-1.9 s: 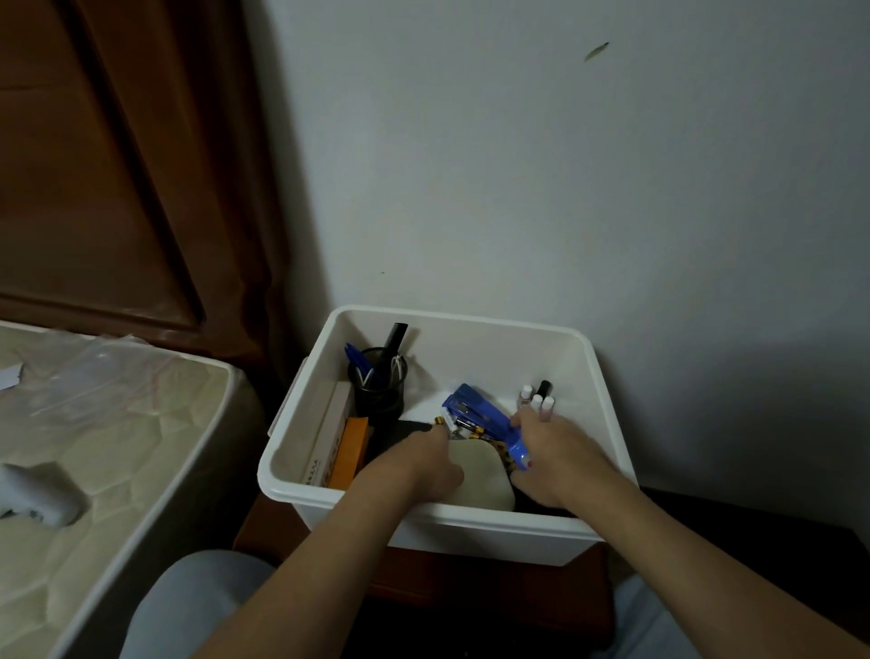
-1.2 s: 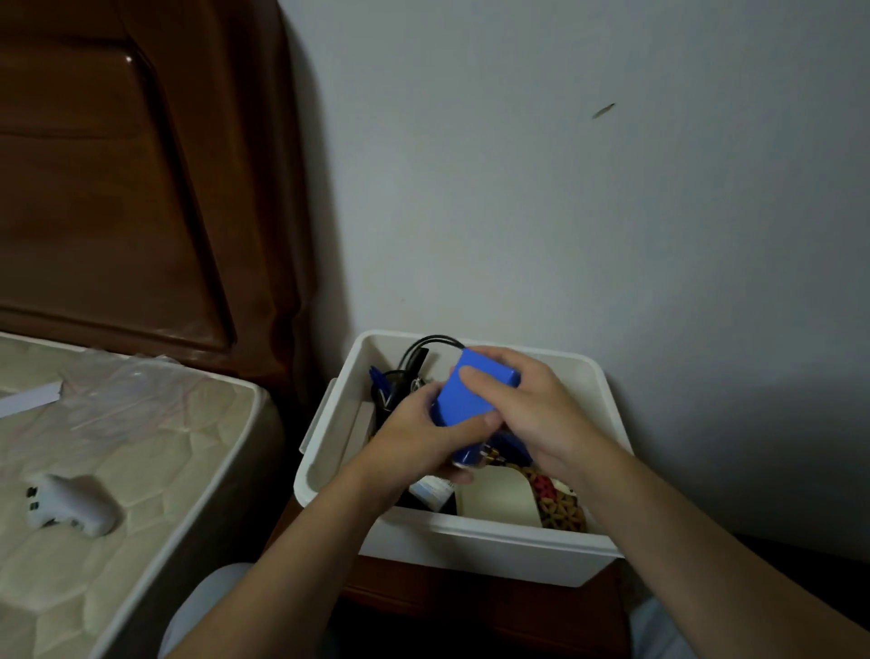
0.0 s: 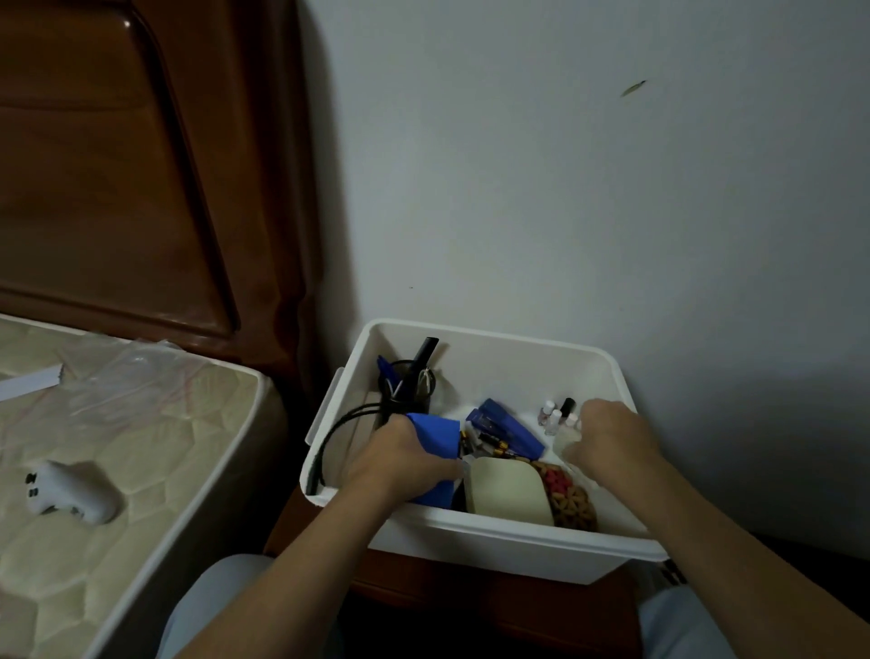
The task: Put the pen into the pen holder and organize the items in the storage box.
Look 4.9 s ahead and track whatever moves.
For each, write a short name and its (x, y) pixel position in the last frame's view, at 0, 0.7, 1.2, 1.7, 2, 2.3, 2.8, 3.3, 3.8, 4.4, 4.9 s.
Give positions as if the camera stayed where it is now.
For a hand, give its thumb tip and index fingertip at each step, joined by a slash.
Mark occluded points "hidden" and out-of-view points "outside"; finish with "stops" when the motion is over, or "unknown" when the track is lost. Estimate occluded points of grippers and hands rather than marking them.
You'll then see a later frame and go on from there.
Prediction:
blue battery pack with black cable: (432, 455) (439, 463) (444, 469) stops
cream remote control: (568, 439) (589, 384) (584, 385) (591, 382) (593, 382) (594, 382) (593, 382) (598, 381) stops
cream rounded square case: (508, 492) (508, 492) (519, 494) (569, 497) (565, 507) (564, 514) stops
blue stapler: (507, 428) (507, 428) (507, 428) (507, 428) (507, 428) (507, 428) (507, 428) (531, 440) (517, 428) (527, 416) (531, 415)
left hand: (463, 466)/(421, 443) (437, 456)/(433, 448) (513, 490)/(488, 466) (544, 487)/(543, 482) (534, 499)/(526, 469) (491, 423)/(487, 429) (524, 470)/(525, 479) (512, 424)/(531, 404) (497, 422)/(506, 403) (498, 417)/(512, 394) (510, 415)/(524, 387)
right hand: (573, 446)/(586, 438) (611, 409)/(622, 375) (606, 406)/(604, 375) (610, 406)/(611, 373) (610, 406)/(614, 372) (613, 409)/(617, 374) (614, 409)/(616, 373) (617, 409)/(621, 373) stops

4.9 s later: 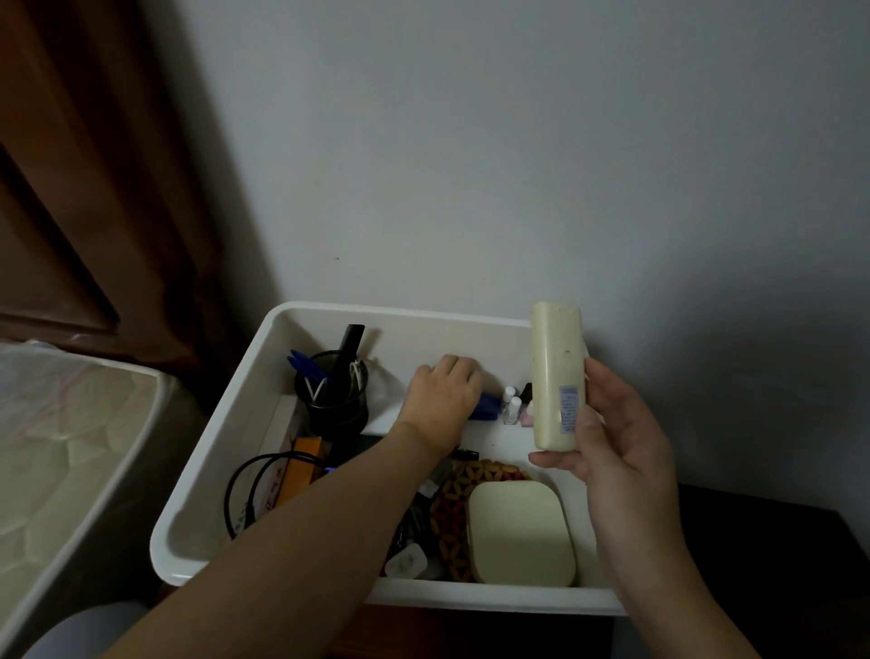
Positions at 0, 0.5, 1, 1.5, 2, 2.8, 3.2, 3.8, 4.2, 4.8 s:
cream remote control: (557, 376) (590, 405) (552, 376) (481, 390) (456, 434) (457, 441) (429, 468) stops
blue stapler: (483, 406) (438, 407) stops
small white and blue box: (385, 471) (385, 471) (385, 471) (385, 471) (385, 471) (385, 471) (385, 471) (390, 462) (418, 382) (374, 390)
left hand: (458, 407)/(474, 372) (416, 438)/(434, 417) (458, 443)/(479, 428) (420, 424)/(431, 417) (406, 420)/(417, 410) (410, 394)/(408, 397) (277, 394)/(238, 353) (269, 405)/(252, 374) stops
right hand: (582, 410)/(585, 367) (593, 364)/(542, 370) (519, 403)/(562, 346) (495, 421)/(487, 373) (499, 445)/(481, 412) (474, 425)/(470, 404) (405, 452)/(402, 437) (396, 468)/(402, 459) (427, 382)/(436, 366) (405, 392)/(400, 392)

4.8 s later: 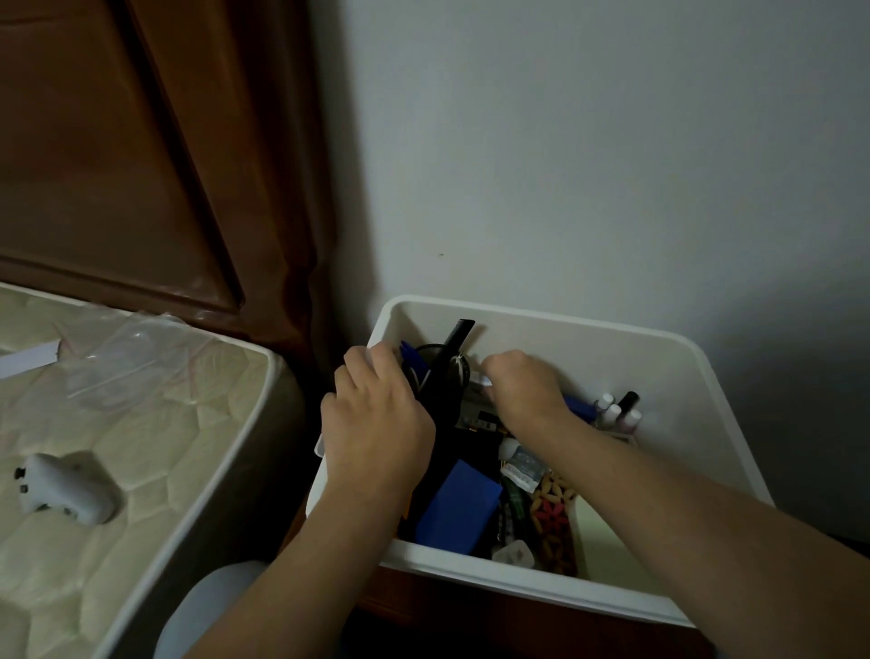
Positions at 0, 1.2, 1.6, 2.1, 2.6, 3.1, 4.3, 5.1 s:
blue battery pack with black cable: (458, 508) (450, 520) (485, 490) (574, 472) (613, 380) (579, 392) (466, 489) (466, 516)
left hand: (394, 392)/(382, 360) (387, 394)/(382, 361) (379, 344)/(376, 332) (402, 334)/(418, 305) (453, 347)/(458, 337) (452, 337)/(457, 351) (414, 432)/(437, 415) (473, 481)/(501, 459)
right hand: (503, 390)/(497, 389) (481, 528)/(426, 484) (512, 485)/(452, 455) (566, 517)/(525, 422) (631, 322)/(548, 331) (593, 341)/(526, 360) (470, 478)/(465, 451) (516, 530)/(506, 534)

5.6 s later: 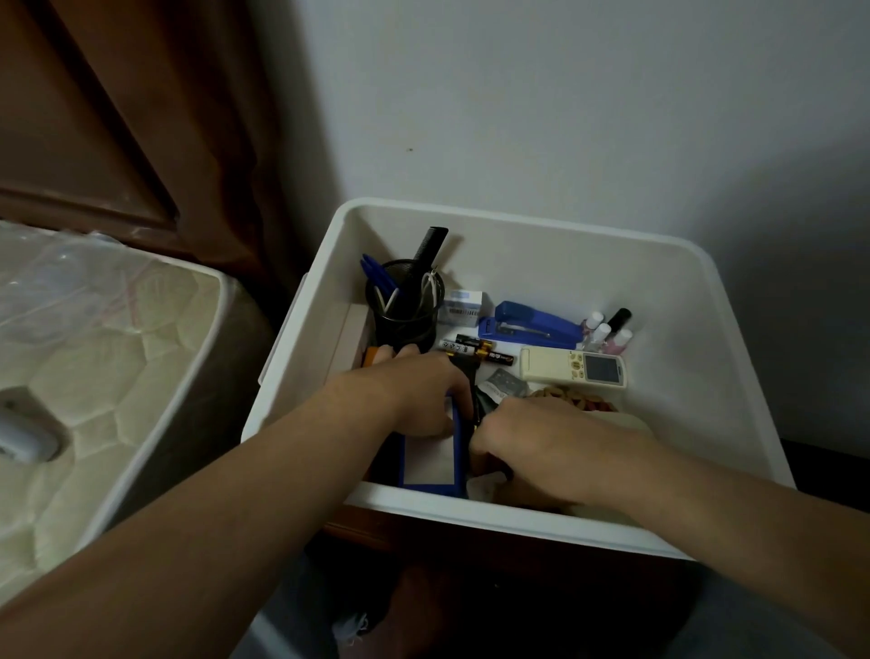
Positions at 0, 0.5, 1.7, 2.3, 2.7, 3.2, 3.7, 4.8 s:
white plug charger: (487, 484) (486, 480) (557, 351) (547, 376) (522, 435) (488, 487) stops
small grey translucent box: (504, 386) (504, 386) (504, 386) (504, 386) (504, 386) (504, 386) (504, 386) (514, 356)
black and gold battery: hidden hidden hidden hidden (440, 442) (449, 384) hidden hidden
left hand: (457, 421)/(479, 412) (457, 444)/(477, 410) (523, 499)/(503, 499) (518, 501)/(497, 497) (444, 436)/(418, 440) (455, 368)/(450, 385) (458, 365)/(463, 371) (421, 348)/(424, 361)
right hand: (505, 464)/(482, 464) (486, 454)/(479, 455) (553, 360)/(559, 330) (538, 389)/(541, 359) (530, 447)/(520, 410) (498, 497)/(470, 472) (507, 475)/(492, 462) (523, 334)/(499, 326)

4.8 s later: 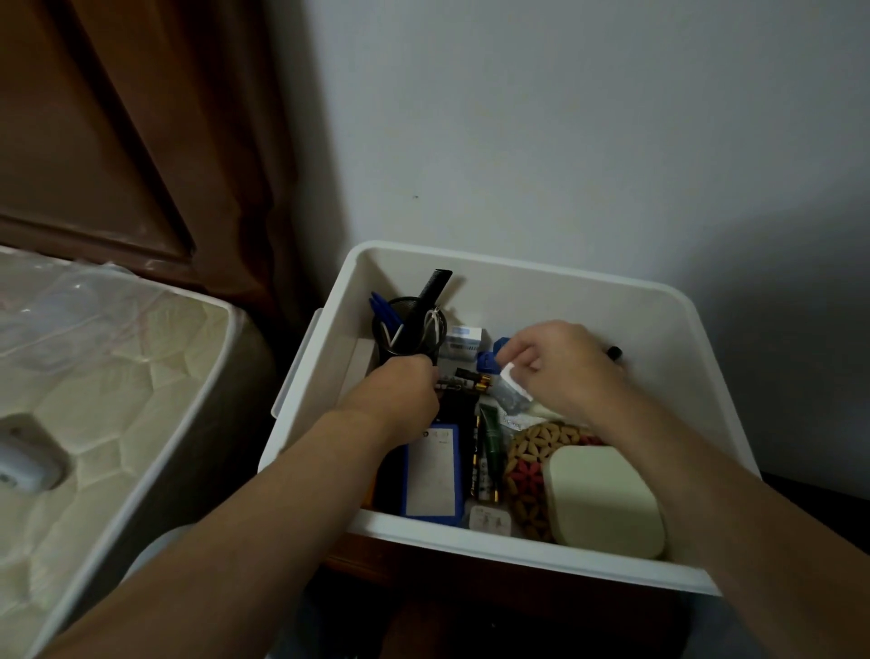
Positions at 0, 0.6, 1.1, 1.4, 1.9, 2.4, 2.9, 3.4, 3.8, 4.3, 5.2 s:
black and gold battery: (470, 376) (470, 376) (465, 373) (455, 371) (451, 367) hidden hidden hidden hidden hidden hidden
left hand: (423, 381)/(426, 394) (427, 374)/(419, 396) (423, 400)/(423, 397) (426, 402)/(425, 398) (424, 404)/(425, 396) (424, 401)/(424, 400) (429, 390)/(418, 402) (429, 389)/(416, 404) (434, 387)/(417, 403) (426, 401)/(428, 399) (429, 405)/(432, 402)
right hand: (519, 370)/(497, 361) (507, 400)/(495, 397) (480, 376)/(479, 378) (479, 372)/(472, 374) (478, 368)/(477, 371) (466, 373)/(468, 373) (486, 372)/(478, 371) (473, 359)/(486, 357) (517, 373)/(502, 367) (496, 370)/(495, 359) (484, 376)/(476, 365)

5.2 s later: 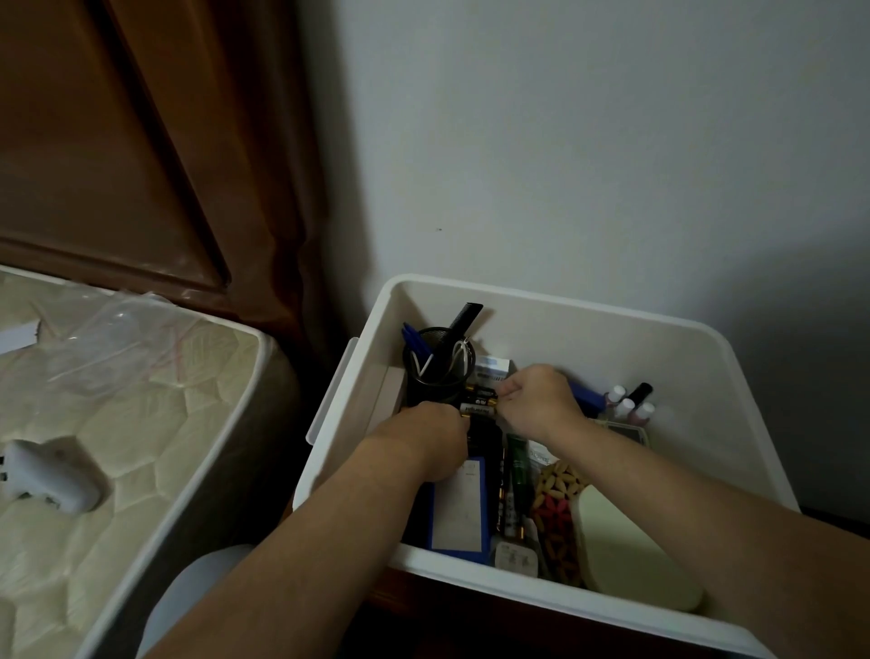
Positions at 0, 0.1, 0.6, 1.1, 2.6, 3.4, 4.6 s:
black and gold battery: hidden hidden (503, 470) (505, 465) (508, 430) (503, 411) (501, 412)
left hand: (453, 433)/(455, 430) (452, 433)/(455, 430) (454, 427)/(450, 428) (458, 431)/(455, 427) (463, 413)/(441, 431) (459, 425)/(455, 429) (457, 443)/(467, 438)
right hand: (507, 403)/(498, 393) (511, 400)/(502, 391) (525, 447)/(512, 437) (507, 469)/(525, 433) (515, 444)/(517, 419) (518, 402)/(507, 394) (529, 427)/(531, 421)

